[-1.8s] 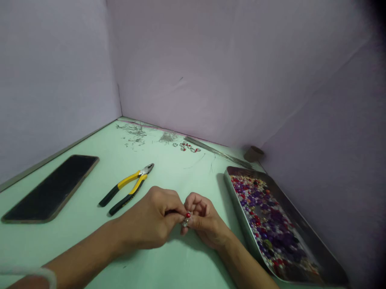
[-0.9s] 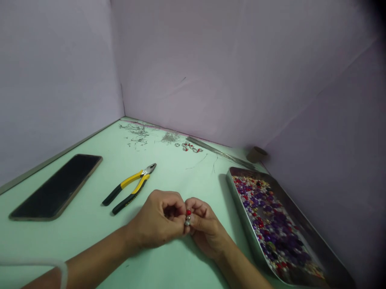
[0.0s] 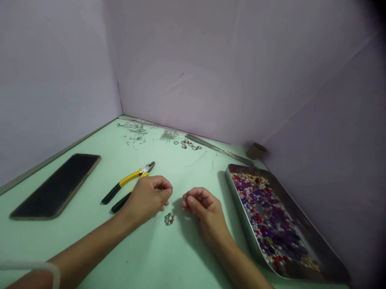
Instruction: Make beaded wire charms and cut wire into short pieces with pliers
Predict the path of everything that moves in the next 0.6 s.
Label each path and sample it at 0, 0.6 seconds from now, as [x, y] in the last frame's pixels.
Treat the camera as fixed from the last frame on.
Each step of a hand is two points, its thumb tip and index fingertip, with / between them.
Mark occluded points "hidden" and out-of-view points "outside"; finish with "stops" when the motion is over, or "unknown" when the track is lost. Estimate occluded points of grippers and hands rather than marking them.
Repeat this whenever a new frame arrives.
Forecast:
left hand: [173, 192]/[173, 195] [166, 204]/[168, 208]
right hand: [186, 197]/[189, 197] [172, 227]/[170, 215]

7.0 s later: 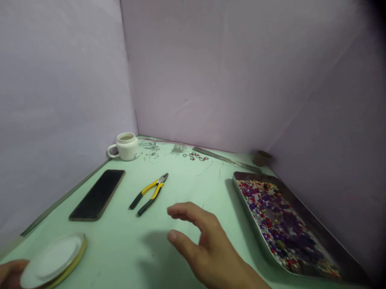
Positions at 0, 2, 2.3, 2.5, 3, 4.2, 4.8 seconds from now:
red and silver beaded wire charm: hidden hidden [192, 213] [192, 213] [193, 212] [200, 208] [202, 204]
right hand: [173, 237]/[171, 211] [122, 140]/[127, 132] [179, 160]/[178, 160] [220, 197]/[218, 198] [215, 198]/[212, 197] [201, 207]/[203, 206] [204, 205]/[204, 203]

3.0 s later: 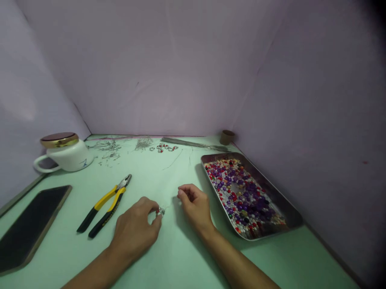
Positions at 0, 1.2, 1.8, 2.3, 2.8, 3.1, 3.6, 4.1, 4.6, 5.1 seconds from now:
red and silver beaded wire charm: [160, 212] [165, 207] [166, 201] [167, 201] [171, 200] [168, 201] [164, 204] [164, 212] [164, 218] [165, 219]
left hand: [158, 213]/[160, 212] [160, 204]/[160, 206] unknown
right hand: [181, 190]/[178, 191] [163, 206]/[167, 204] [164, 204]/[167, 201] [165, 203]/[168, 200] [169, 201]/[171, 196] [168, 202]/[170, 198] [163, 210]/[166, 206] [162, 211]/[164, 213] [166, 217]/[164, 220] [167, 222]/[166, 223]

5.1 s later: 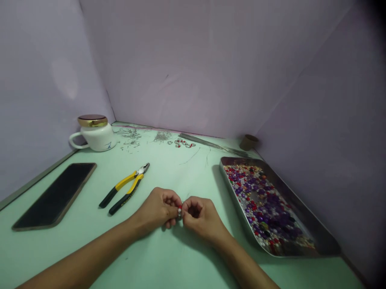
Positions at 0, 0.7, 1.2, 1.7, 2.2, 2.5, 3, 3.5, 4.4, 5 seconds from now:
red and silver beaded wire charm: [180, 212] [183, 204] [183, 204] [182, 199] [180, 200] [184, 199] [182, 199] [178, 195] [182, 201] [181, 201]
left hand: [178, 213]/[182, 210] [183, 205]/[182, 201] [181, 206]/[182, 204] [179, 197]/[179, 197] [177, 198]/[180, 196] [184, 196]/[183, 197] [184, 198]/[181, 195] [180, 189]/[175, 190] [184, 196]/[178, 196] [182, 200]/[183, 202]
right hand: [183, 215]/[182, 216] [187, 199]/[185, 205] [182, 202]/[185, 208] [185, 198]/[186, 203] [177, 204]/[182, 201] [182, 205]/[182, 206] [181, 206]/[181, 215] [186, 197]/[184, 203] [177, 206]/[180, 213] [180, 203]/[179, 200]

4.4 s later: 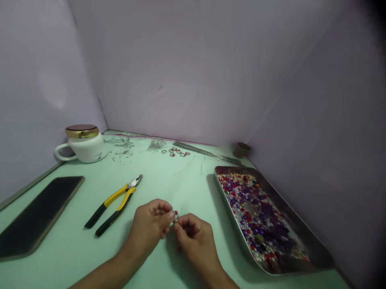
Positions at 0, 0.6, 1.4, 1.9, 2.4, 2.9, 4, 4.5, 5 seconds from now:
left hand: [177, 212]/[172, 212] [175, 216]/[177, 218] [174, 225]/[183, 222] [176, 225]/[183, 225] [179, 227]/[172, 218] [181, 223]/[177, 211] [179, 223]/[173, 222] [179, 225]/[175, 224] [175, 224]/[171, 222]
right hand: [171, 223]/[174, 230] [174, 221]/[173, 216] [181, 217]/[181, 211] [181, 219]/[181, 211] [175, 226]/[176, 215] [178, 222]/[178, 210] [175, 227]/[176, 214] [172, 227]/[175, 214] [174, 227]/[171, 218]

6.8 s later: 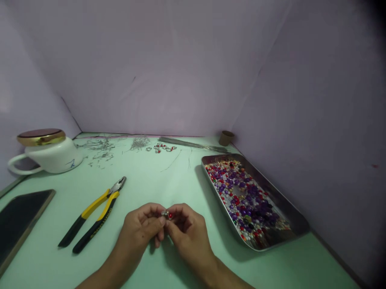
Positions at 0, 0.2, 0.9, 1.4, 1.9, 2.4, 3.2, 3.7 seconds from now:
red and silver beaded wire charm: [168, 215] [162, 218] [162, 221] [167, 213] [185, 195] [186, 195] [169, 204] [157, 207]
left hand: [166, 218]/[165, 216] [164, 220]/[164, 219] [164, 220]/[163, 217] [166, 216]/[166, 213] [154, 208]/[155, 211] [162, 211]/[165, 213] [136, 191]/[142, 189] [150, 211]/[155, 215]
right hand: [164, 221]/[164, 216] [168, 229]/[159, 218] [159, 230]/[164, 215] [170, 206]/[169, 211] [187, 193]/[185, 195] [189, 191]/[187, 194] [173, 201]/[172, 205] [161, 207]/[156, 207]

